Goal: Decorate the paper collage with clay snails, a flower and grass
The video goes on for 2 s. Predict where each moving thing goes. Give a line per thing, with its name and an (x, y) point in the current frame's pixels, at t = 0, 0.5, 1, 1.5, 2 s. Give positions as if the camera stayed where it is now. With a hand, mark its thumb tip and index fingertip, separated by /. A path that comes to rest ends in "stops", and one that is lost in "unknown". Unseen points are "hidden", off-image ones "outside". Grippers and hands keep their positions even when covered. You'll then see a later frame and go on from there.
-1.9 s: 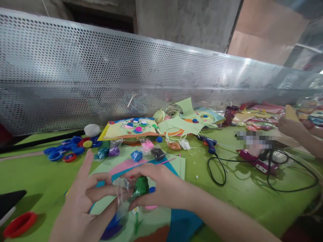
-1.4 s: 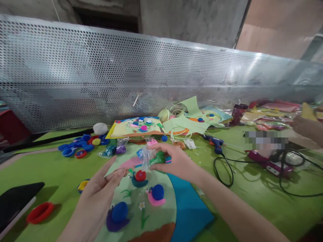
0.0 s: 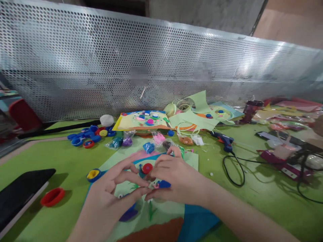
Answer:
left hand: (147, 183)/(144, 166) (142, 190)/(149, 159) (159, 221)/(164, 183) (165, 227)/(177, 195) (165, 228)/(170, 189)
right hand: (144, 202)/(151, 187) (146, 197)/(158, 188) (152, 197)/(159, 189) (156, 205)/(168, 201) (154, 200)/(162, 194)

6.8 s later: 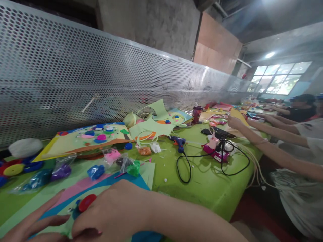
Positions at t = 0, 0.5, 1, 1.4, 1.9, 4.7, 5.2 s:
right hand: outside outside (76, 230)/(93, 224) outside/(69, 241) outside outside outside

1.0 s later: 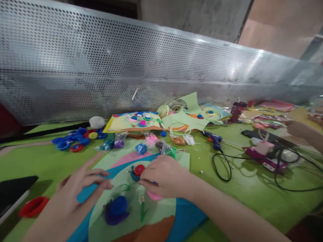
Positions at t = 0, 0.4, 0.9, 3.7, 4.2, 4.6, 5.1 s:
small piece of green clay: hidden hidden (123, 199) hidden hidden (125, 198) (129, 191)
right hand: (139, 183)/(147, 184) (129, 187)/(133, 189) (120, 201)/(124, 203) (122, 212)/(118, 203) (120, 214)/(123, 201) (122, 210)/(128, 197) (123, 199)/(132, 190)

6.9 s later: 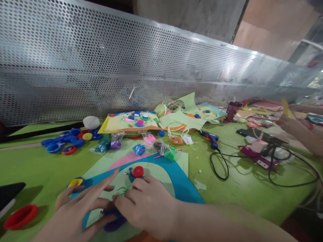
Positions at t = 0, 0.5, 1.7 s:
left hand: (115, 206)/(115, 173) (113, 209)/(117, 177) (117, 201)/(115, 197)
right hand: (126, 207)/(121, 201) (130, 210)/(121, 202) (133, 192)/(123, 182)

